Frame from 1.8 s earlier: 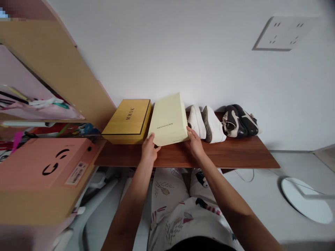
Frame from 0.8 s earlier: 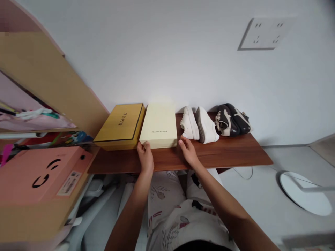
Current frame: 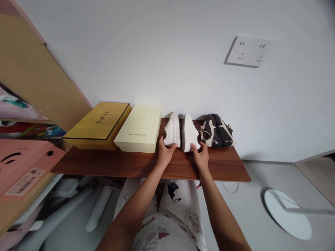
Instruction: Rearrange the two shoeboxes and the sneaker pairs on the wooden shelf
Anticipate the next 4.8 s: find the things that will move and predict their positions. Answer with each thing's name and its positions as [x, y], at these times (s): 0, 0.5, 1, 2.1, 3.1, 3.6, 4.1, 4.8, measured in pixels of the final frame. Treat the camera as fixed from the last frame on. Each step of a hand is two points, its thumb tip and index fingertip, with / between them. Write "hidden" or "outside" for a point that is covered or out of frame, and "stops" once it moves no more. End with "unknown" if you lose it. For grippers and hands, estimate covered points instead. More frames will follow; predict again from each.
black sneaker with cream laces: [210, 131] [210, 131] [210, 131] [210, 131] [209, 130] [202, 129] [204, 131] [206, 131]
left hand: [176, 145]/[163, 137] [179, 143]/[171, 135] [175, 146]/[173, 138] [174, 144]/[175, 138] [215, 147]/[210, 143] [215, 147]/[213, 140] [211, 146]/[212, 142] [207, 140]/[210, 138]
right hand: [194, 146]/[199, 144] [189, 147]/[193, 144] [186, 148]/[188, 140] [182, 145]/[182, 138] [224, 140]/[228, 140] [222, 143]/[225, 136] [219, 145]/[221, 139] [215, 142]/[215, 138]

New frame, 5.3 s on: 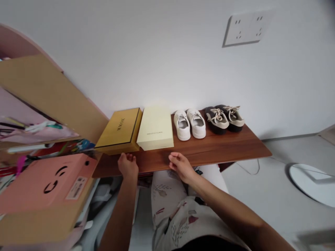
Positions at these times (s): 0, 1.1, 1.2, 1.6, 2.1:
white sneaker: [196, 123] [196, 123] [196, 123] [196, 123] [202, 119]
left hand: [125, 152]/[127, 155] [130, 155]/[130, 154] [128, 154]/[129, 154] [160, 153]/[158, 146] [187, 127]/[186, 126]
right hand: [170, 155]/[172, 156] [157, 153]/[152, 151] [157, 153]/[152, 150] [185, 142]/[189, 134] [206, 125]/[206, 125]

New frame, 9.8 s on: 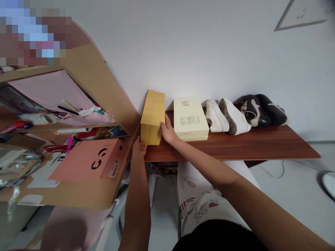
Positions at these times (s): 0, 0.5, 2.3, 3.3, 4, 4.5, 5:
left hand: [140, 136]/[142, 135] [131, 131]/[131, 130] [179, 140]/[179, 136] [173, 139]/[171, 128] [172, 139]/[176, 132] [179, 132]/[179, 131] [175, 131]/[172, 130]
right hand: [161, 122]/[166, 115] [161, 125]/[162, 124] unknown

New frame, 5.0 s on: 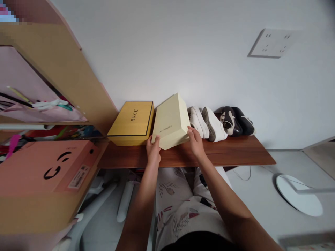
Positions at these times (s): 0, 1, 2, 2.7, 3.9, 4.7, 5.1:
left hand: [158, 136]/[154, 134] [163, 134]/[154, 131] [204, 143]/[195, 134] [205, 134]/[198, 132] [201, 132]/[202, 130] [212, 132]/[211, 126] [235, 136]/[231, 126]
right hand: [190, 132]/[188, 128] [187, 136]/[184, 138] [224, 136]/[226, 134] [222, 136]/[223, 134] [211, 135]/[211, 130] [219, 131]/[218, 127] [247, 128]/[249, 124]

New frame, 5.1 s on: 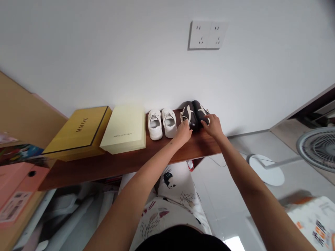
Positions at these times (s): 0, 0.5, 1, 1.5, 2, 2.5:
left hand: [191, 131]/[187, 121] [194, 129]/[189, 125] [196, 130]/[196, 123] [193, 130]/[195, 124] [193, 129]/[195, 124] [171, 145]/[172, 145]
right hand: [202, 122]/[204, 117] [202, 123]/[205, 122] [204, 126]/[205, 119] [202, 129]/[201, 123] [201, 128]/[200, 122] [178, 134]/[177, 131]

